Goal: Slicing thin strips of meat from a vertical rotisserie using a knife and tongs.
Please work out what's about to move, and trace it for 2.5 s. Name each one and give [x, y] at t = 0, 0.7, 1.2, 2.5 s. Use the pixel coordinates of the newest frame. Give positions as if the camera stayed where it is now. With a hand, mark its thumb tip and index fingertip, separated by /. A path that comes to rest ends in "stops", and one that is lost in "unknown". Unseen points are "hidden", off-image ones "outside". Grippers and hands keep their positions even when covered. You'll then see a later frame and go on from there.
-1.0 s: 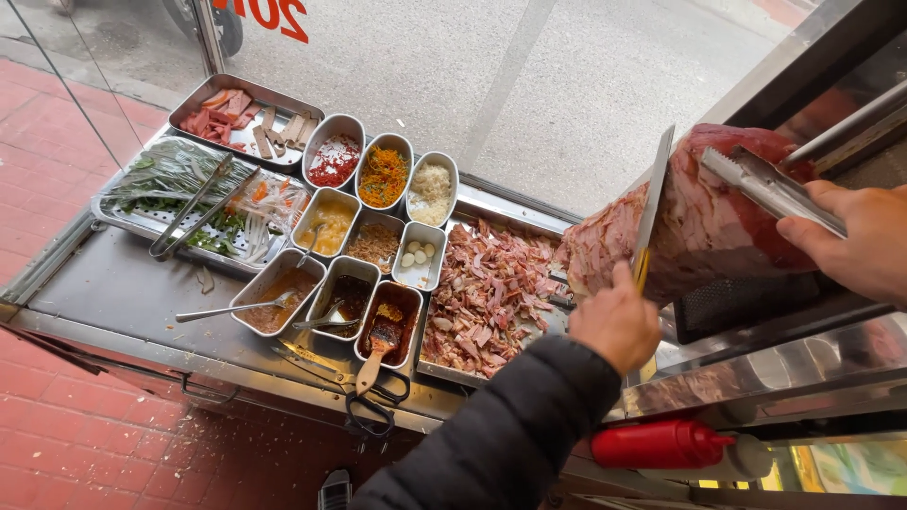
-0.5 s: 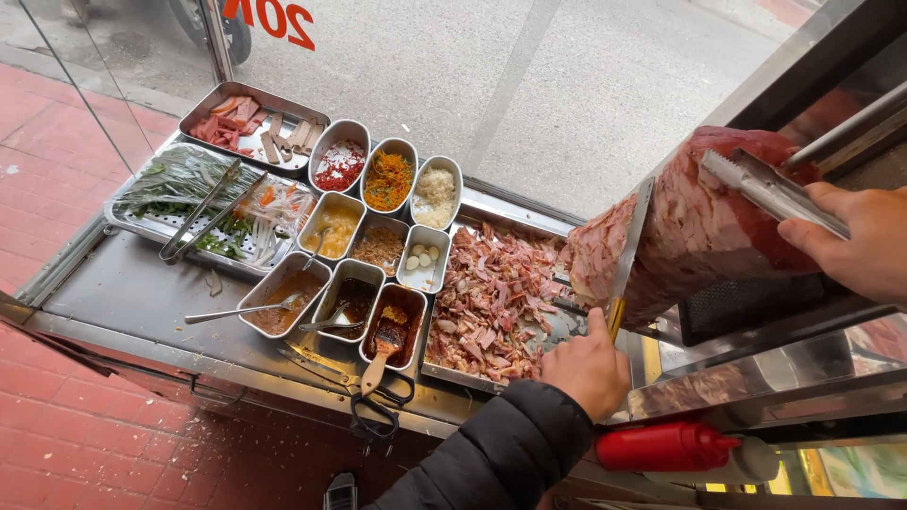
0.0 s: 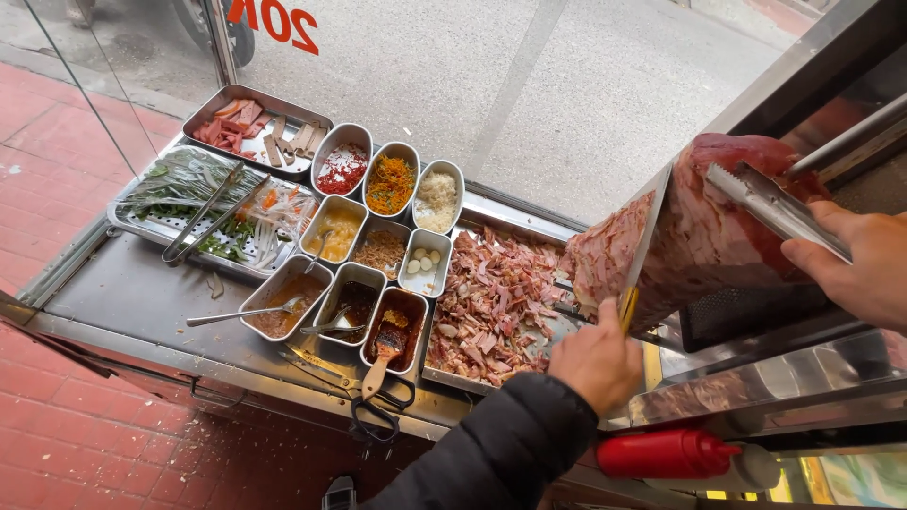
long knife with yellow handle: [642, 248] [636, 249] [629, 254] [621, 250]
left hand: [628, 333]/[615, 306] [621, 333]/[606, 306] [617, 334]/[596, 304] [612, 322]/[591, 305]
right hand: [788, 241]/[821, 197] [792, 241]/[819, 198] [787, 247]/[815, 206] [776, 259]/[814, 215]

